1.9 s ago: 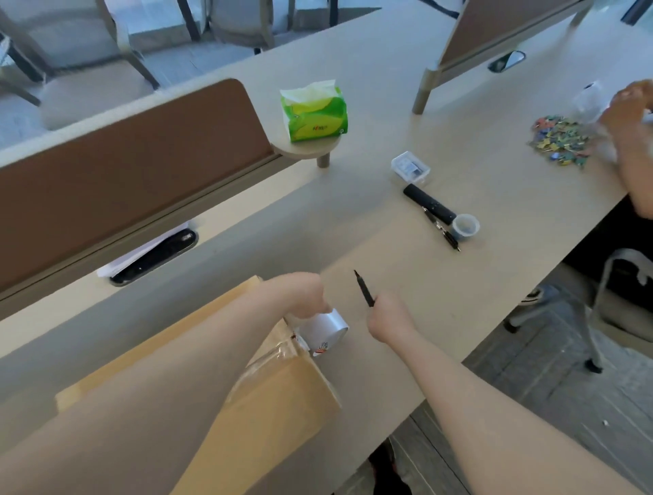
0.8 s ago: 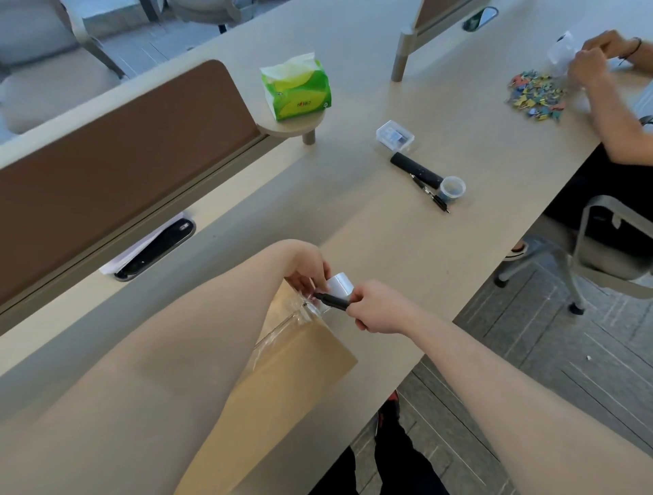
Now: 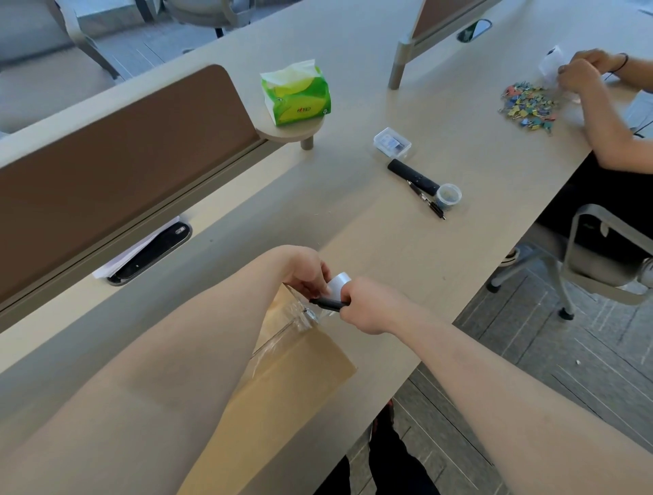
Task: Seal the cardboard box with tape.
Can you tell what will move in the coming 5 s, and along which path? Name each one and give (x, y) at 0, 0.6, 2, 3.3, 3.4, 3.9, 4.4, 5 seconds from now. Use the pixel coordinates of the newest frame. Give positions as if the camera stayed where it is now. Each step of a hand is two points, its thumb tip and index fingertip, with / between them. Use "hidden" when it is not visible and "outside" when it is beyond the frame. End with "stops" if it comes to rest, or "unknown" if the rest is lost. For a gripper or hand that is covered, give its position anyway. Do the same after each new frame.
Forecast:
roll of clear tape: (335, 287) (313, 233) (309, 228) (325, 227) (333, 227) (312, 183) (307, 172) (310, 170)
black pen-shaped cutter: (338, 305) (330, 288) (373, 276) (376, 281) stops
left hand: (324, 294)/(328, 289) (305, 245)/(305, 245) (306, 244)/(309, 243) (318, 206)/(317, 195) (316, 193)/(318, 180) (307, 136)/(300, 149) (293, 136)/(294, 137) (296, 138)/(297, 141)
right hand: (349, 307)/(349, 310) (335, 306)/(337, 308) (379, 278)/(379, 283) (334, 212)/(317, 200) (333, 205)/(317, 201) (314, 148)/(315, 150) (306, 132)/(306, 136) (299, 132)/(305, 141)

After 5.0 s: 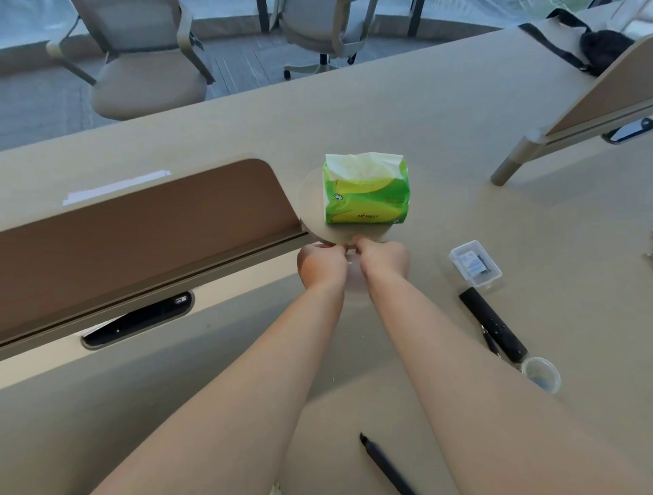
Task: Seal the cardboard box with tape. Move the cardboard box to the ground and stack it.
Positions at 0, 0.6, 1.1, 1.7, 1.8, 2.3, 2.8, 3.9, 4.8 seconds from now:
roll of clear tape: (354, 278) (348, 268) (349, 252) (349, 252) (349, 252) (349, 252) (349, 252) hidden hidden
left hand: (345, 246)/(345, 251) (336, 243)/(328, 252) (199, 444)/(207, 450) outside outside outside outside unknown
right hand: (352, 240)/(355, 255) (361, 250)/(372, 258) (258, 416)/(265, 421) outside outside outside outside unknown

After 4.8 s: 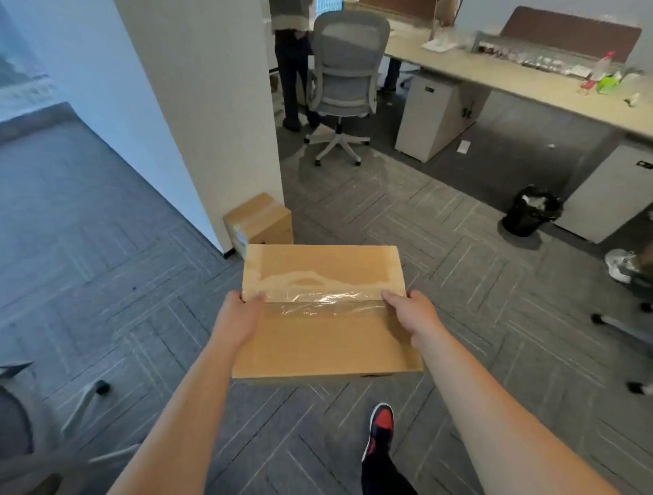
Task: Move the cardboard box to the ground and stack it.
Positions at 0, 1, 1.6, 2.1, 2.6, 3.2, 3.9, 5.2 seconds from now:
taped cardboard box: (326, 311) (293, 165) (269, 163) (262, 185) (262, 196) stops
left hand: (261, 290)/(250, 298) (256, 165)/(252, 176) (247, 177)/(240, 185) (242, 196)/(235, 200) (241, 204)/(237, 207) (243, 218)/(246, 217) stops
right hand: (384, 288)/(396, 293) (318, 154)/(328, 159) (291, 156)/(290, 152) (278, 177)/(277, 176) (275, 185)/(274, 183) (285, 185)/(279, 191) (285, 190)/(279, 195) (286, 191)/(282, 194)

